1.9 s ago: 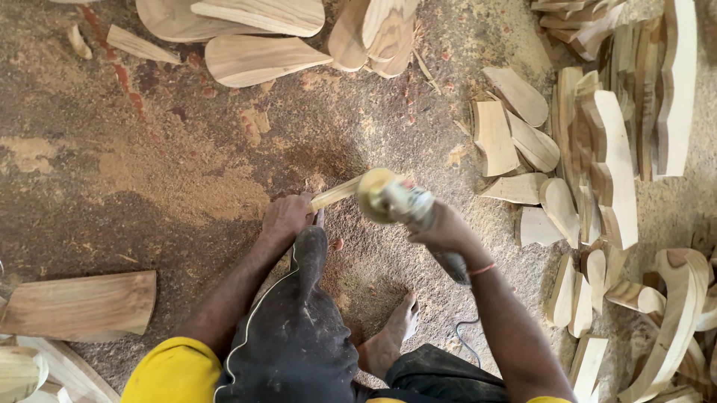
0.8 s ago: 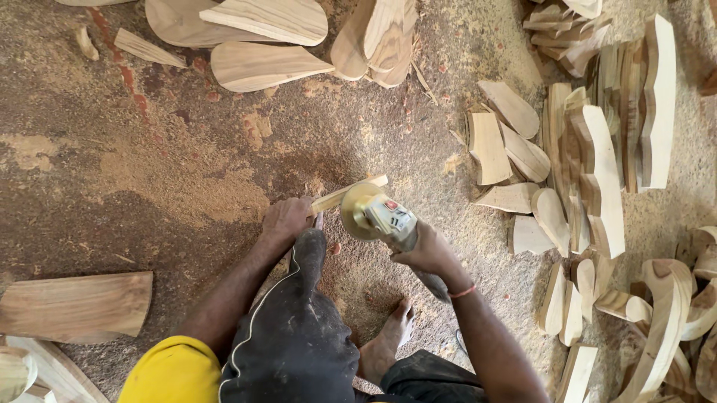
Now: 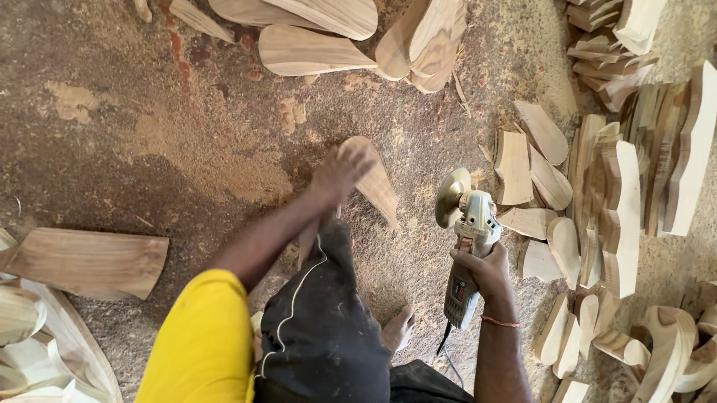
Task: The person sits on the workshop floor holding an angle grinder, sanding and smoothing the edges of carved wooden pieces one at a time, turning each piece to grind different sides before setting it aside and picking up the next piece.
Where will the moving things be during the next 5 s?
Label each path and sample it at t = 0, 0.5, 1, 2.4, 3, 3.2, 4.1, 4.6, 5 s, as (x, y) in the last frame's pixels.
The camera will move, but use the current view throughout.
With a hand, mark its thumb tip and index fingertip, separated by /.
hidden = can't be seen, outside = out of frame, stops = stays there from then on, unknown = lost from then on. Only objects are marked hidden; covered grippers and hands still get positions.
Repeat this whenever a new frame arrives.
angle grinder: (470, 249) (472, 248) (482, 261) (425, 259) (424, 254) (436, 254) (431, 251) (451, 263) (442, 259)
short teardrop-shaped wooden piece: (371, 179) (396, 175) (409, 162) (359, 197) (355, 198) (361, 198) (357, 197) (351, 183) (350, 177)
left hand: (344, 178)/(376, 163) (364, 176)/(371, 163) (397, 214)/(411, 181) (345, 202)/(345, 195) (336, 206)/(341, 194) (337, 205)/(342, 193) (334, 206)/(341, 192) (336, 177)/(326, 158) (320, 165)/(323, 168)
right hand: (453, 253)/(466, 243) (452, 256)/(464, 246) (464, 266)/(477, 252) (409, 266)/(420, 254) (404, 258)/(419, 243) (416, 253)/(430, 243) (412, 255)/(422, 244) (434, 263)/(445, 258) (428, 259)/(439, 252)

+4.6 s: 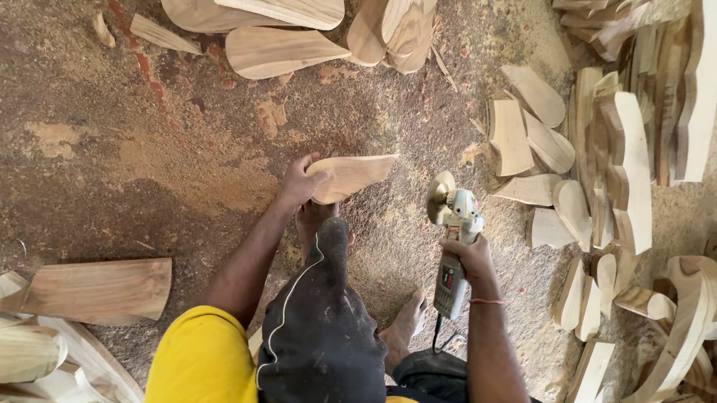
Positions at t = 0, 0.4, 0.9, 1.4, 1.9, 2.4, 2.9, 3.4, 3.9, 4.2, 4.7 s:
angle grinder: (458, 242) (449, 239) (443, 240) (444, 241) (417, 226) (430, 223) (416, 222) (438, 216) (414, 222) (423, 223) (452, 226)
short teardrop-shaped wooden piece: (347, 176) (346, 170) (354, 163) (332, 187) (334, 187) (340, 188) (337, 188) (343, 185) (336, 186) (340, 187) (343, 185)
left hand: (331, 173)/(318, 154) (313, 162)/(317, 164) (350, 178)/(340, 146) (311, 196)/(308, 191) (318, 194)/(306, 193) (322, 194)/(310, 193) stops
right hand: (441, 244)/(452, 237) (434, 241)/(445, 232) (430, 242)/(441, 233) (427, 245)/(437, 234) (400, 238)/(410, 218) (409, 236)/(428, 216) (398, 235)/(413, 214) (419, 234)/(439, 212) (396, 234)/(409, 214) (404, 235)/(421, 215) (432, 235)/(446, 223)

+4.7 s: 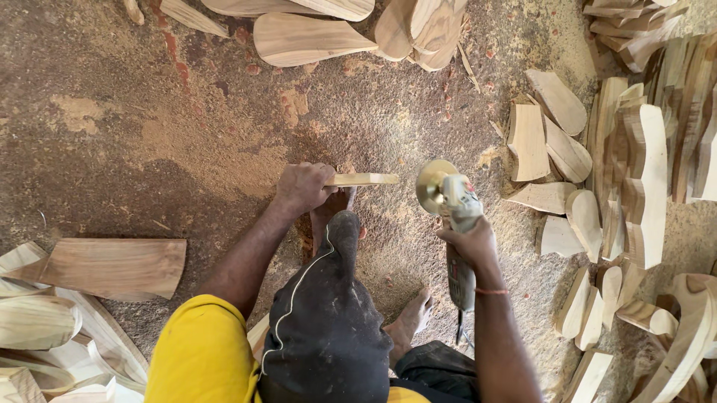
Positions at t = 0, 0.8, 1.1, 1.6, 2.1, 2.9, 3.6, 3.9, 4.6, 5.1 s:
angle grinder: (462, 227) (460, 225) (463, 232) (468, 249) (461, 250) (440, 239) (413, 227) (447, 216) (423, 219) (467, 213)
short teardrop-shaped wooden piece: (355, 179) outside hidden hidden hidden hidden hidden hidden hidden hidden
long teardrop-shaped wooden piece: (308, 39) (308, 39) (308, 39) (327, 60) (341, 106) (378, 165) (382, 163) (379, 166) (371, 165) (380, 164)
left hand: (332, 184)/(323, 180) outside (257, 130)/(246, 99) (314, 107)/(303, 28) (322, 120)/(319, 109) (350, 184)/(352, 166) stops
right hand: (440, 235)/(455, 224) (447, 226)/(458, 217) (451, 233)/(460, 223) (453, 251)/(462, 243) (447, 250)/(457, 241) (423, 246)/(436, 235) (397, 241)/(414, 214) (427, 224)/(443, 208) (405, 235)/(425, 209) (442, 215)/(456, 208)

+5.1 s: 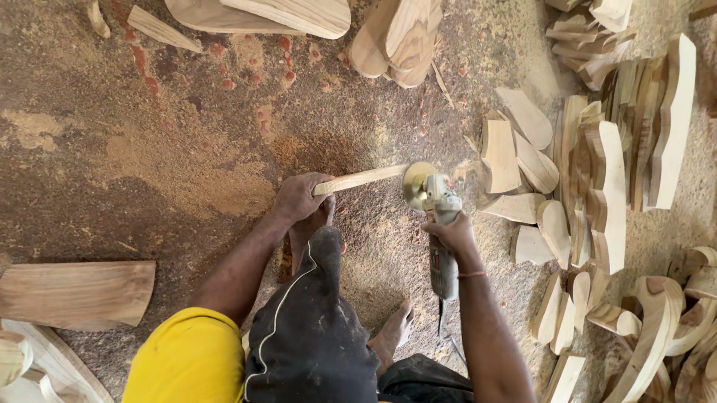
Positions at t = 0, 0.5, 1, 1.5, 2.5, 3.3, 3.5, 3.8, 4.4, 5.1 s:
angle grinder: (445, 224) (394, 222) (437, 211) (460, 239) (455, 245) (433, 238) (404, 229) (415, 228) (432, 233) (438, 221)
long teardrop-shaped wooden piece: (358, 178) (341, 182) (356, 178) (347, 170) (319, 86) (335, 185) (329, 187) (330, 186) (350, 181) (348, 181)
left hand: (331, 193)/(334, 181) (324, 193)/(329, 179) (331, 192)/(334, 178) (323, 183)/(321, 165) (324, 127)/(307, 88) (304, 202)/(298, 191) (301, 202)/(296, 193) (301, 198)/(298, 192) (324, 190)/(318, 191) (320, 194)/(311, 189)
right hand: (421, 226)/(435, 220) (375, 240)/(390, 211) (414, 224)/(435, 206) (442, 236)/(453, 231) (441, 244)/(450, 235) (414, 256)/(434, 234) (389, 248)/(407, 215) (397, 241)/(411, 219) (410, 246)/(428, 224) (425, 217)/(417, 206)

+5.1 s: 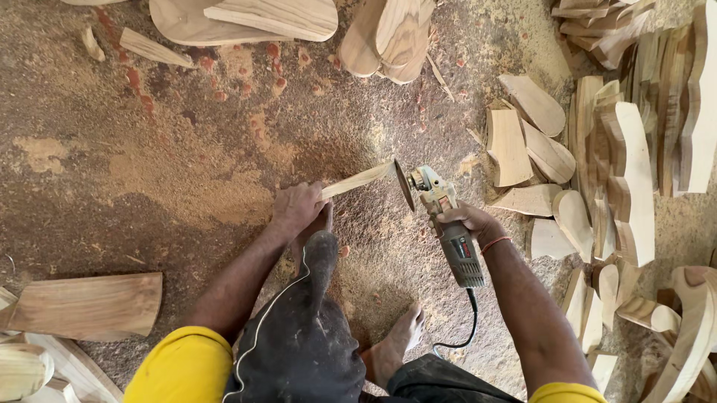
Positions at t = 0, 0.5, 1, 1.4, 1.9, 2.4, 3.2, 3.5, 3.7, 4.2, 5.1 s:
angle grinder: (446, 218) (404, 224) (443, 215) (427, 217) (446, 219) (416, 221) (435, 263) (424, 260) (412, 256) (402, 240) (413, 244)
long teardrop-shaped wooden piece: (352, 182) (344, 183) (350, 180) (347, 180) (356, 179) (352, 180) (321, 159) (320, 156) (320, 161) stops
left hand: (325, 197)/(317, 192) (319, 195)/(313, 192) (326, 198)/(315, 195) (322, 193)/(317, 190) (327, 196)/(320, 191) (329, 191)/(322, 190) (333, 165)/(339, 158) (337, 172)/(339, 149) (340, 175)/(337, 148) (341, 173)/(335, 160) (336, 174)/(336, 163)
right hand: (432, 216)/(424, 204) (402, 241)/(413, 216) (425, 212)/(418, 201) (412, 235)/(419, 209) (429, 217)/(426, 206) (406, 243)/(415, 211) (422, 260)/(427, 249) (411, 258)/(416, 247) (397, 256)/(405, 245) (381, 243)/(392, 229) (388, 243)/(400, 227)

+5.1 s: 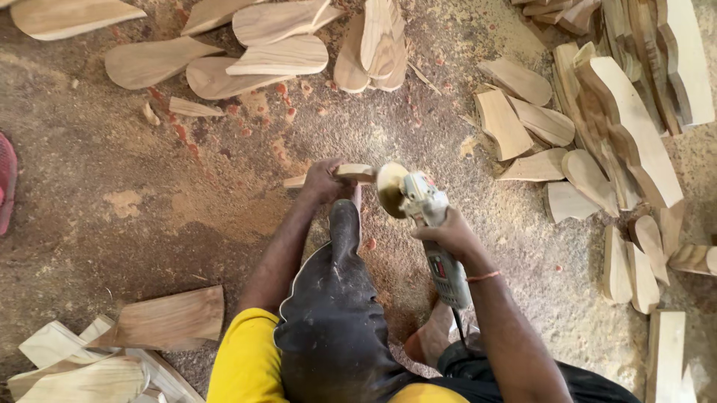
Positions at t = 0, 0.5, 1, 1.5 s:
angle grinder: (435, 229) (417, 237) (415, 228) (408, 231)
right hand: (411, 232)/(420, 218) (401, 237)/(406, 230) (395, 233)/(405, 219) (389, 234)/(396, 223)

